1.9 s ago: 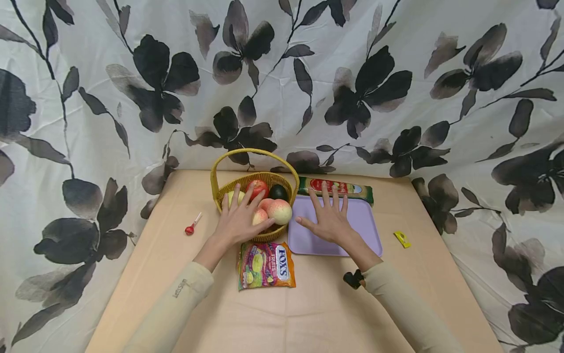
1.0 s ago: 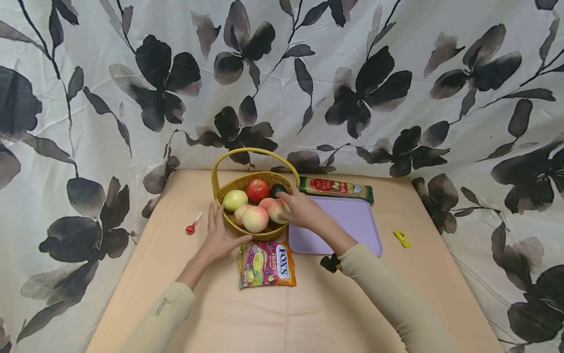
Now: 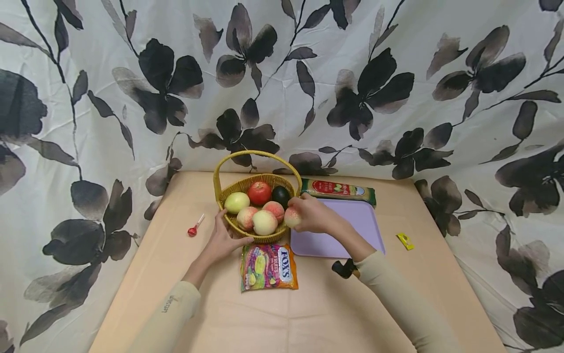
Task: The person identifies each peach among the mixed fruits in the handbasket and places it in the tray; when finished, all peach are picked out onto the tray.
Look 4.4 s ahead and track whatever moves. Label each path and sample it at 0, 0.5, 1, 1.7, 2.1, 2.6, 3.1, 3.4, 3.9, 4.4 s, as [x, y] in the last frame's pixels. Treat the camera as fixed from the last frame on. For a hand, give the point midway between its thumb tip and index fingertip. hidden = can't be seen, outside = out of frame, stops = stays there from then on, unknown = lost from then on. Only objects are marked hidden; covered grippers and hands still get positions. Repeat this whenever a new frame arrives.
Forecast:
pale yellow-pink peach: [293, 218] [307, 232] [305, 242] [298, 243] [298, 241] [299, 240] [299, 241] [298, 241] [298, 232] [302, 232]
right hand: [289, 220] [304, 234] [303, 246] [293, 245] [292, 243] [294, 241] [294, 243] [294, 242] [289, 231] [264, 222]

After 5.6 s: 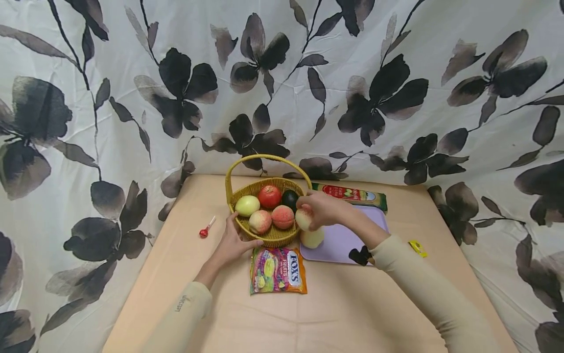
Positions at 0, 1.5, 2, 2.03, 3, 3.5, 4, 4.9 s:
pink and yellow peach: [306, 218] [334, 237] stops
pink and yellow peach: [260, 222] [260, 222] [260, 222] [260, 222] [260, 222] [258, 224] [260, 227] [293, 215]
right hand: [302, 222] [329, 241] [321, 230] [319, 229] [261, 214] [254, 220] [256, 230] [289, 217]

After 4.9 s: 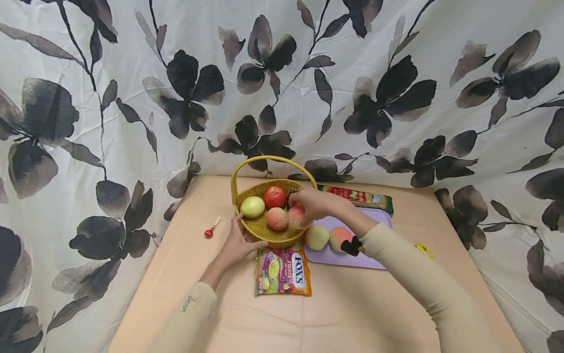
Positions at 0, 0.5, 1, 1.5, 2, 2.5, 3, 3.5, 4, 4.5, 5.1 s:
pink and yellow peach: [299, 217] [349, 228] [370, 240] [365, 243] stops
pink and yellow peach: [277, 219] [277, 219] [277, 219] [277, 219] [277, 219] [277, 219] [277, 219] [277, 219] [272, 230] stops
right hand: [295, 218] [347, 227] [368, 239] [362, 245] [365, 245] [365, 246] [352, 233] [287, 225] [264, 224] [264, 228] [266, 229]

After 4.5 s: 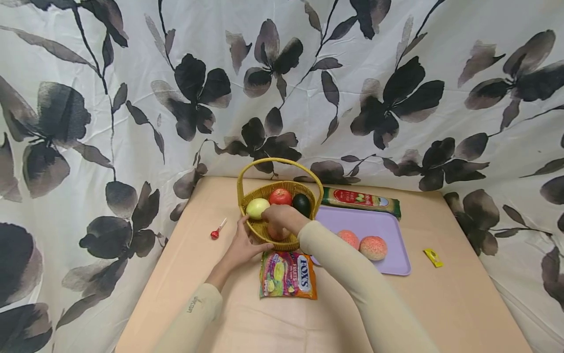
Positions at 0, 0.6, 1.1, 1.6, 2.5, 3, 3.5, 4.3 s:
pink and yellow peach: [278, 230] [278, 230] [280, 225] [307, 222] [398, 233] [400, 248] stops
right hand: [270, 230] [272, 231] [275, 225] [302, 225] [393, 235] [396, 248] stops

